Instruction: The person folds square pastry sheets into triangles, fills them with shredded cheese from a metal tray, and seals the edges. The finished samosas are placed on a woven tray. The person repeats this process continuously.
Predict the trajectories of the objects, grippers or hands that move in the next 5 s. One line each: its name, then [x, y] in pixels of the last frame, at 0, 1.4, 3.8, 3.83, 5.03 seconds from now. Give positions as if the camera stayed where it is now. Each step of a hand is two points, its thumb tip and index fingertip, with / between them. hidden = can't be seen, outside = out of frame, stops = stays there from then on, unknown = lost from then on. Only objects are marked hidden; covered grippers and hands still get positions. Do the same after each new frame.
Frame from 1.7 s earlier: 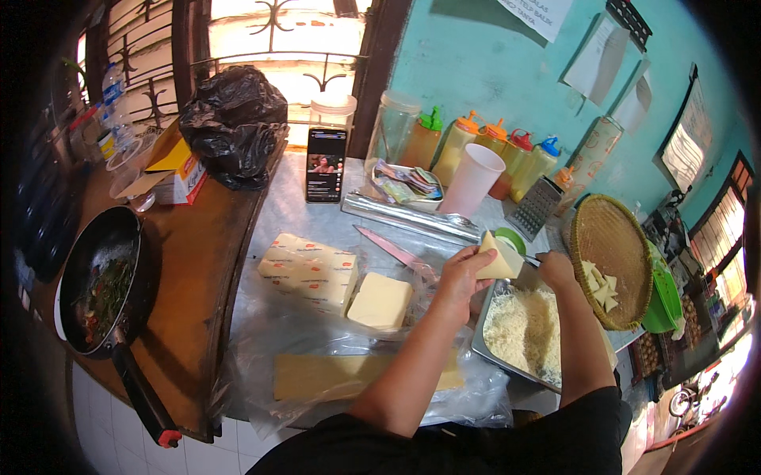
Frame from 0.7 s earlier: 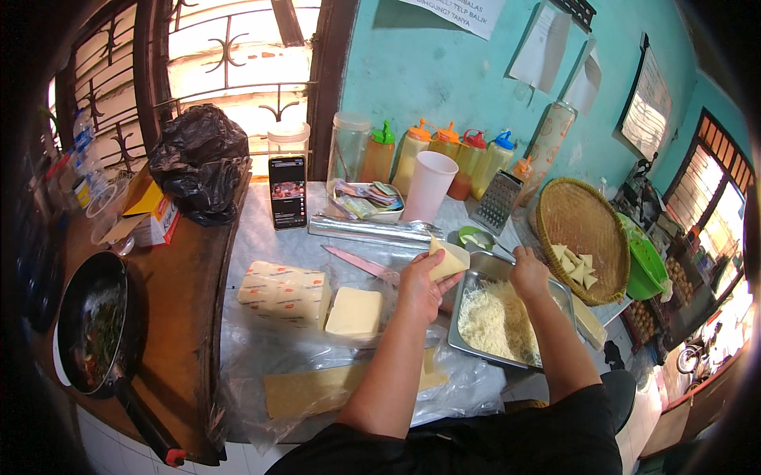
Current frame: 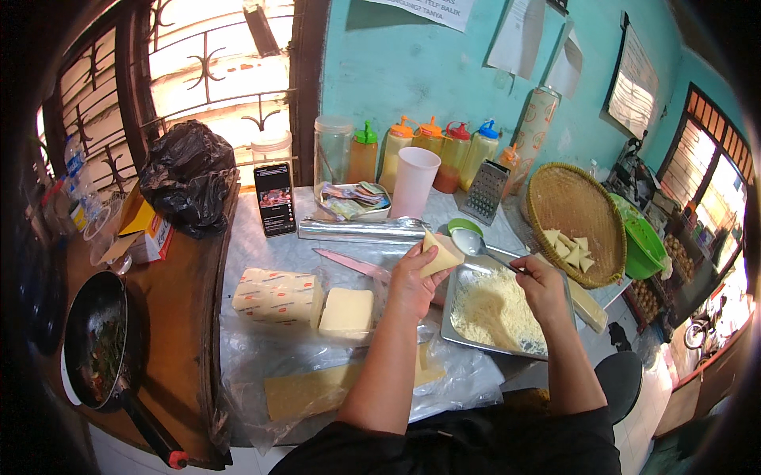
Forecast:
folded triangular samosa: [439, 255] [444, 260] [516, 326] [517, 325] [536, 310]
metal spoon: [485, 248] [501, 267] [496, 241] stops
left hand: [433, 246]/[439, 237] [439, 250]/[444, 245] [513, 301]/[522, 296] [514, 302]/[522, 297] [500, 320]/[494, 285]
right hand: [519, 278]/[514, 269] [530, 295]/[526, 286] [511, 346]/[537, 306] [512, 346]/[537, 307] [557, 300]/[547, 286]

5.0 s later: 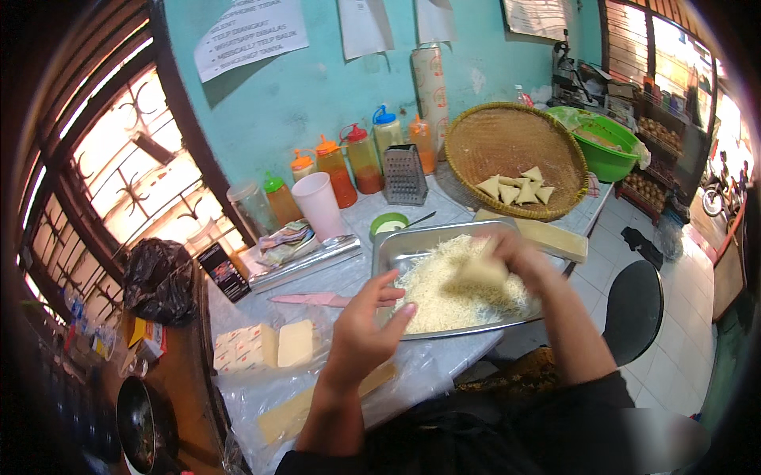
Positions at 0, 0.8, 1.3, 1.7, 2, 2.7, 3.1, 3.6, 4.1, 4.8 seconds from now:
left hand: [407, 311]/[391, 278] [319, 419]/[309, 408] [272, 417]/[254, 404] [254, 420]/[248, 407] [243, 426]/[239, 413] [389, 379]/[372, 347] [398, 382]/[380, 345] [390, 368]/[381, 352] stops

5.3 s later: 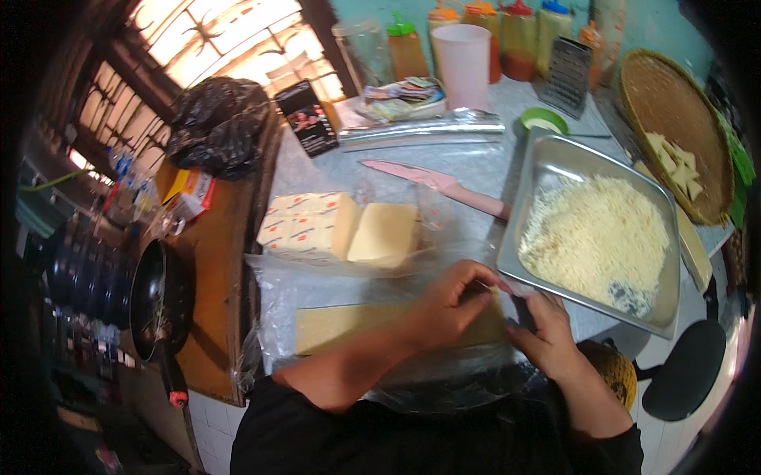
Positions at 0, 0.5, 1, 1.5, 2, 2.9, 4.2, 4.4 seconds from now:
long pastry sheet strip: [375, 318] [375, 318] [375, 318] [361, 317] [433, 334] [270, 293] [518, 311] [538, 388]
left hand: [487, 299]/[493, 281] [477, 293]/[488, 280] [470, 304]/[494, 267] [472, 314]/[484, 291] [472, 314]/[469, 305] [173, 228]/[193, 190] [326, 239]/[325, 189] [434, 352]/[431, 314]
right hand: [510, 330]/[514, 291] [501, 317]/[502, 302] [494, 314]/[492, 295] [493, 307]/[494, 303] [506, 311]/[493, 295] [495, 339]/[487, 320] [618, 329]/[613, 320] [640, 342]/[637, 338]

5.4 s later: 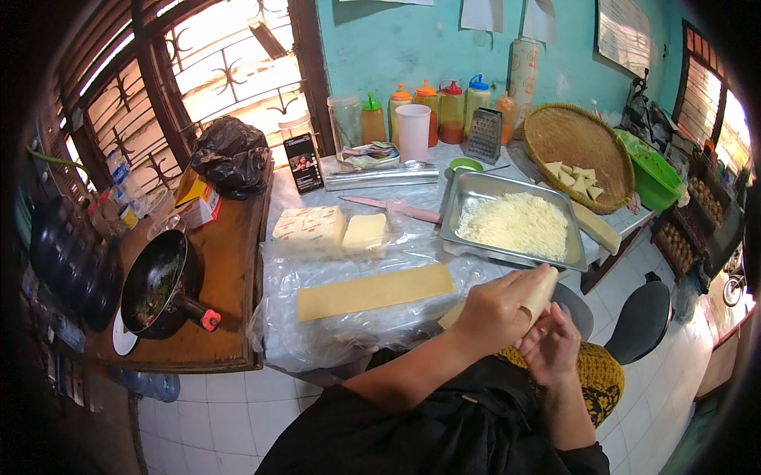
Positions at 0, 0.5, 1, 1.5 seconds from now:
long pastry sheet strip: [539, 296] [523, 290] [532, 315] [545, 333]
left hand: [533, 298]/[545, 262] [512, 297]/[529, 257] [521, 324]/[536, 287] [526, 336]/[548, 307]
right hand: [559, 303]/[531, 300] [542, 332]/[533, 314] [538, 326]/[521, 305] [563, 331]/[564, 313]

